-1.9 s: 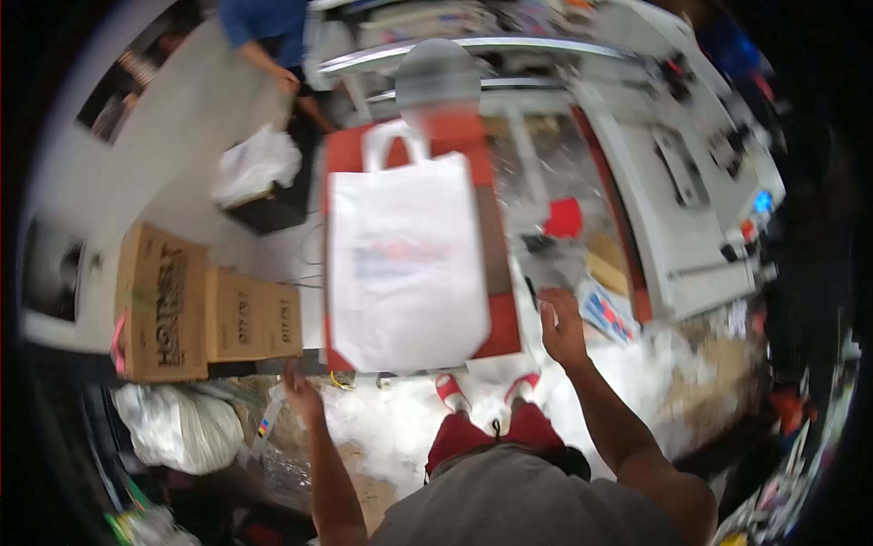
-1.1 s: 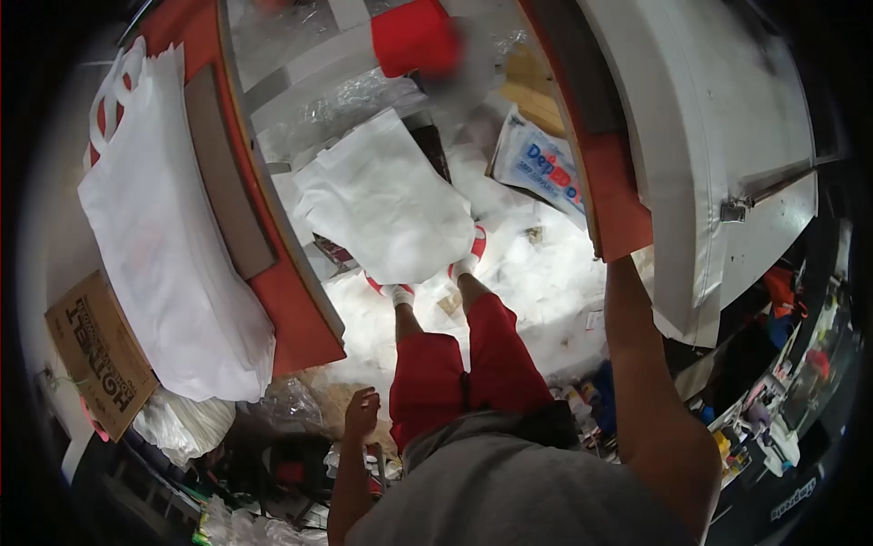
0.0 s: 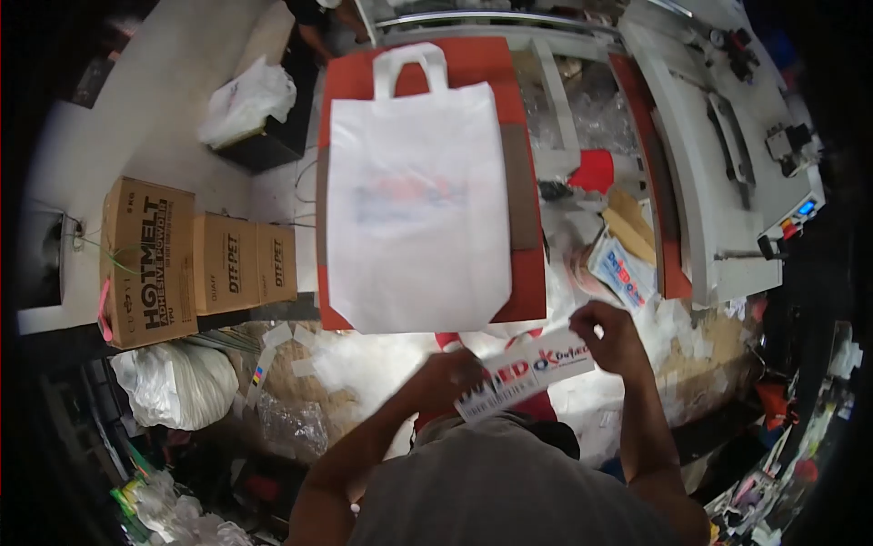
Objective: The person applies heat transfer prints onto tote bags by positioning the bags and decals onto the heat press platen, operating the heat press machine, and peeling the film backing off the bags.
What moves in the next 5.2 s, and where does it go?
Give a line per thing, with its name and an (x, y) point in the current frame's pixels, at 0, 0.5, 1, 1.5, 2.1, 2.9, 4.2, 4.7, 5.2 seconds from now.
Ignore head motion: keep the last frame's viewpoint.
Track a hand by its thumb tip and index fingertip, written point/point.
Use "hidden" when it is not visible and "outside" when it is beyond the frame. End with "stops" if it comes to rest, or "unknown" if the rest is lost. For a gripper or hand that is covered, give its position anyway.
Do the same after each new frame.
white sliding heat press head: (737, 157) (737, 157) (737, 157) (737, 157) (722, 142) (440, 138) (350, 149) stops
DepED logo transfer film: (525, 374) (408, 197) (411, 195) (411, 197) (411, 197) hidden hidden hidden hidden
DepED logo transfer film: hidden hidden hidden hidden hidden (777, 290) (716, 204) (737, 223) (640, 459)
left hand: (476, 378)/(475, 368) (339, 182)/(332, 169) (335, 185)/(327, 171) (286, 358)/(284, 358) (357, 392)/(357, 396) (492, 455)/(491, 454) (562, 428)/(561, 430) (562, 452)/(558, 450) (541, 484)/(542, 482)
right hand: (575, 325)/(576, 319) (475, 191)/(481, 170) (460, 220)/(460, 195) (764, 248)/(782, 249) (718, 259)/(733, 257) (524, 312)/(512, 291) (727, 188)/(729, 178) (724, 218)/(725, 211) (627, 401)/(626, 386)

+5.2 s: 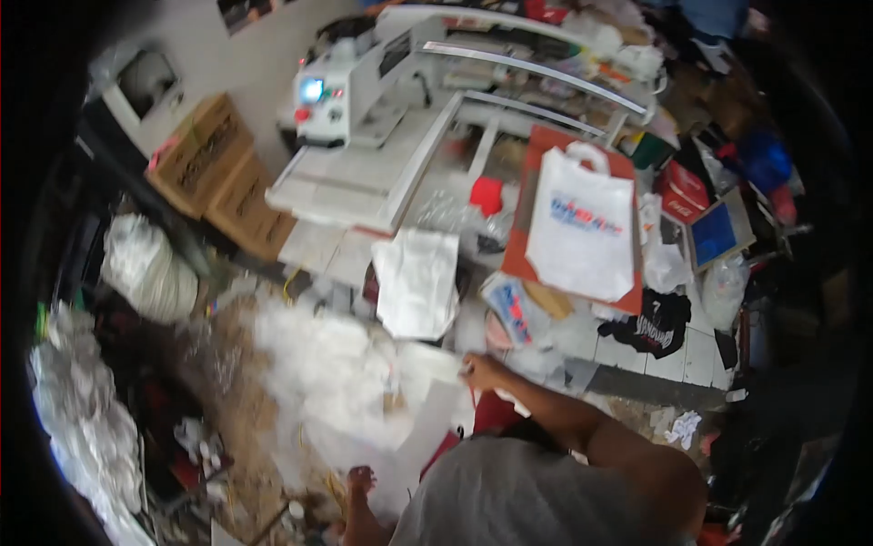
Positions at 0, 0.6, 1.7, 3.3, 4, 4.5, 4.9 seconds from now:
white tote bag: (416, 283) (418, 291) (451, 317) (322, 385) (424, 332) (602, 198) (587, 224)
left hand: (367, 465)/(370, 466) (438, 509)/(441, 511) (387, 397)/(393, 400) (355, 387)/(355, 382) (446, 327)/(454, 327) (537, 157)/(524, 142) (542, 199)/(532, 183)
right hand: (461, 374)/(466, 362) (432, 287)/(455, 281) (451, 318)/(449, 318) (365, 448)/(357, 421) (503, 389)/(500, 375) (691, 193)/(697, 190) (635, 232)/(642, 227)

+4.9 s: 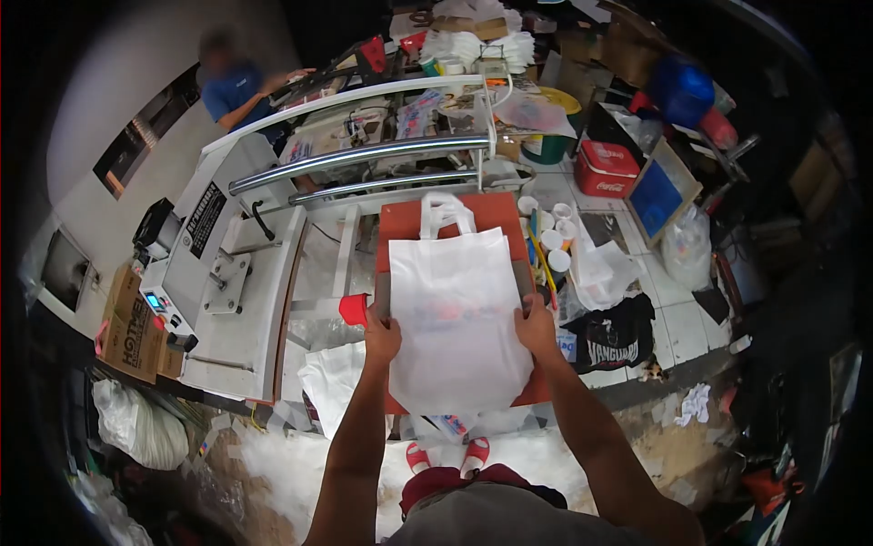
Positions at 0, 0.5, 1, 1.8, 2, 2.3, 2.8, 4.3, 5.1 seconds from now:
left hand: (392, 317)/(377, 302) (388, 314)/(385, 303) (452, 294)/(452, 279) (440, 345)/(443, 329) stops
right hand: (519, 309)/(529, 296) (514, 318)/(516, 302) (462, 355)/(462, 332) (472, 248)/(475, 233) (474, 250)/(473, 231) (470, 248)/(473, 231) (487, 343)/(481, 316) (430, 255)/(426, 232) (446, 188)/(449, 195)

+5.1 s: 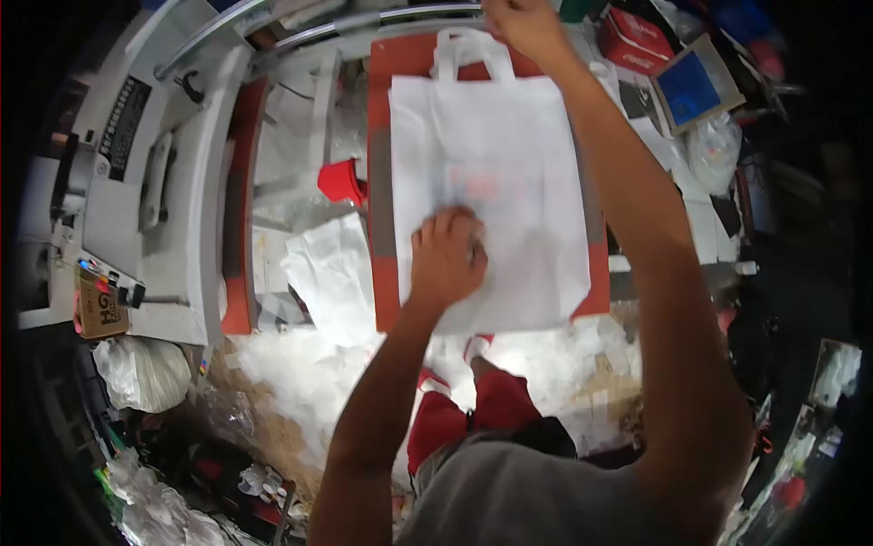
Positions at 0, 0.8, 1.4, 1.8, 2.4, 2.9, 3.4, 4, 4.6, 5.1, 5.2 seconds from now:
DepED logo transfer film: hidden (451, 297) (467, 302) (434, 397) (488, 200) (484, 184) (501, 185) (488, 187) (492, 188) (490, 189) (489, 200)
left hand: (472, 243)/(474, 221) (371, 486)/(369, 486) (366, 452)/(366, 449) (418, 409)/(410, 386) (426, 172)/(396, 155) (424, 176)/(402, 160) (432, 204)/(424, 181) (437, 230)/(435, 202) (432, 229)/(429, 199) (425, 229)/(415, 196) (402, 234)/(386, 201)
right hand: (491, 0)/(491, 13) (477, 307)/(495, 297) (491, 308)/(495, 302) (462, 377)/(460, 371) (546, 164)/(554, 156) (552, 160)/(566, 136) (555, 181)/(567, 161) (549, 198)/(556, 168) (551, 196)/(560, 167) (554, 190)/(567, 164) (584, 188)/(596, 168)

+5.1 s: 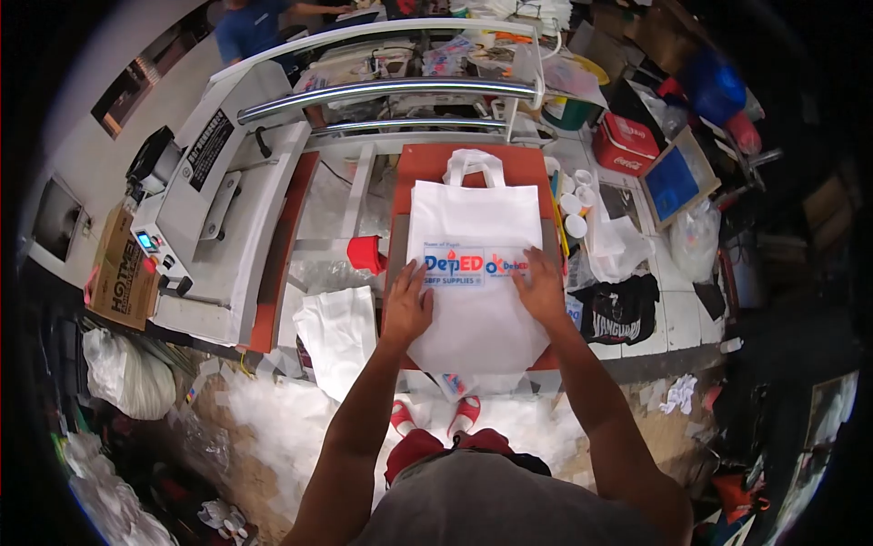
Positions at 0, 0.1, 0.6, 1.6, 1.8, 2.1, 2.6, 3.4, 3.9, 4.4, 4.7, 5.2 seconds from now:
white sliding heat press head: (207, 207) (207, 207) (210, 222) (305, 220) (322, 238) (401, 234) (464, 225) (469, 249) stops
DepED logo transfer film: hidden hidden hidden (209, 267) (209, 267) (209, 267) (209, 267) (213, 260) (181, 272) (336, 462) hidden hidden
white tote bag: (337, 339) (337, 339) (337, 339) (337, 339) (337, 339) (337, 339) (337, 339) (337, 339) (337, 339) (337, 339) (337, 339) (342, 361)
left hand: (426, 288)/(422, 264) (410, 287)/(403, 264) (189, 292)/(174, 282) (234, 429)/(221, 416) (272, 477)/(266, 473) (288, 508)/(290, 511) (235, 441)/(237, 445) (170, 353)/(171, 348) (186, 386)/(188, 383) (219, 430)/(220, 428) (236, 468)/(237, 467) (253, 477)/(255, 475)
right hand: (519, 268)/(530, 249) (541, 266)/(551, 252) (638, 364)/(642, 366) (345, 364)/(344, 349) (277, 335)/(288, 316) (324, 322)/(342, 313) (397, 312)/(403, 302) (241, 247)/(244, 236) (185, 314)/(184, 309) (349, 443)/(359, 444) (357, 379)/(373, 374) (348, 369)/(365, 366)

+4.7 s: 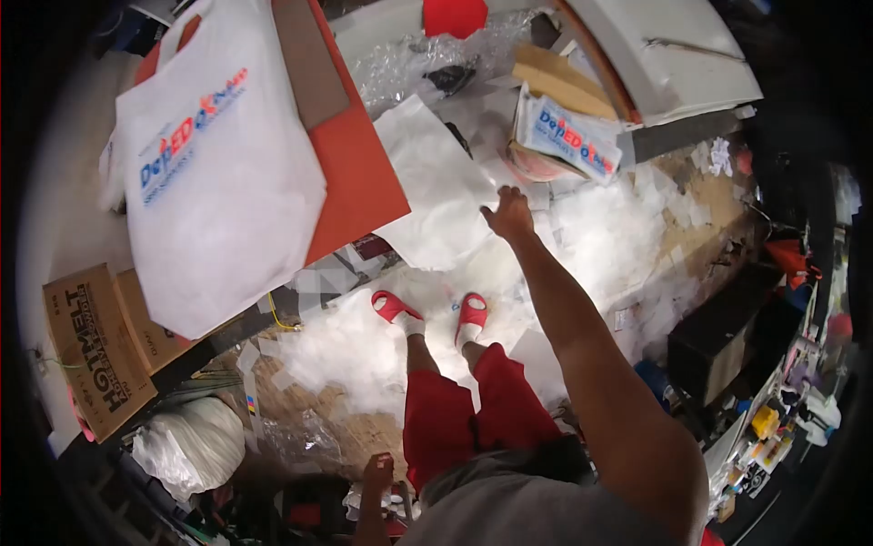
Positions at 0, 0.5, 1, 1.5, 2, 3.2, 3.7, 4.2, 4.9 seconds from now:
white tote bag: (430, 184) (437, 205) (533, 360) (458, 380) (472, 359) (426, 352) (373, 375) (450, 415) (154, 151)
left hand: (391, 456)/(388, 452) (419, 448)/(416, 443) (521, 386)/(513, 368) (419, 390)/(416, 375) (487, 533)/(490, 509) (453, 478)/(447, 449) (314, 426)/(318, 424) (302, 452)/(291, 434) (90, 221)/(88, 214)
right hand: (486, 209)/(504, 190) (468, 201)/(490, 183) (599, 393)/(579, 387) (521, 455)/(520, 424) (547, 361)/(534, 345) (490, 335)/(490, 323) (525, 495)/(517, 475) (561, 363)/(554, 353) (171, 48)/(175, 29)

